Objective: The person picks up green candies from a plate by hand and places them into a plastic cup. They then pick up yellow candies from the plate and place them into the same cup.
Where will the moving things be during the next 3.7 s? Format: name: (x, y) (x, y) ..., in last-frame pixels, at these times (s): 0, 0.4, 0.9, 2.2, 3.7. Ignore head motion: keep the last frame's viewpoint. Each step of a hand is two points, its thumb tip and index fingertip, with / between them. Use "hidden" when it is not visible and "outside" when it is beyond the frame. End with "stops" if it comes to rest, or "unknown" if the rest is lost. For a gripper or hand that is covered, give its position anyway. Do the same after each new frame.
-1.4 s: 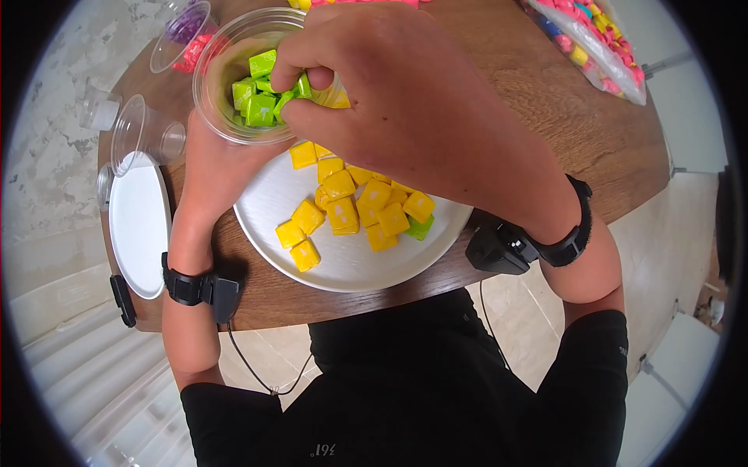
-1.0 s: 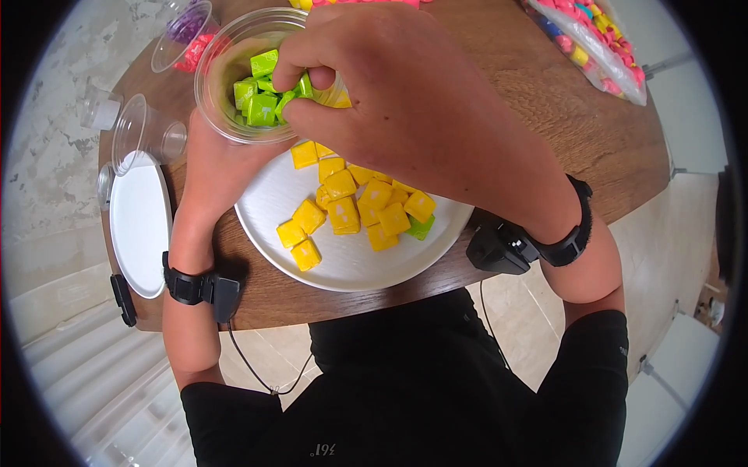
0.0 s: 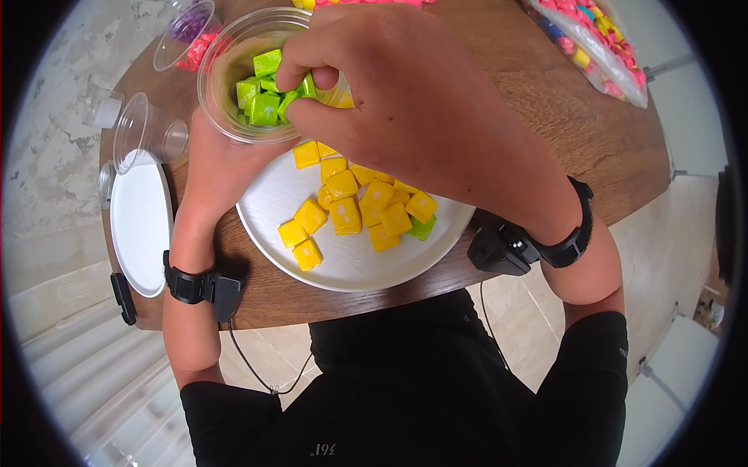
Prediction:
clear plastic cup of green candies: (267, 76) (266, 76) (268, 76) (278, 92) (278, 92)
right hand: (316, 102)/(330, 90) (320, 102)/(338, 88) (315, 103)/(326, 81) (318, 87)/(315, 68) (311, 92)/(310, 68)

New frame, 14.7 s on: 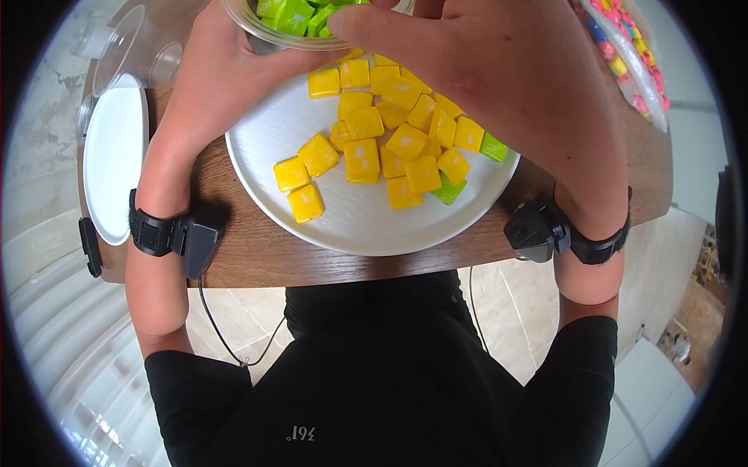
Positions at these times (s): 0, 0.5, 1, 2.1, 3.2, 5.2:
clear plastic cup of green candies: (306, 14) (308, 8) outside (261, 15) outside hidden
left hand: (332, 51)/outside (352, 46)/outside (317, 49)/outside (277, 59)/outside (333, 54)/outside unknown

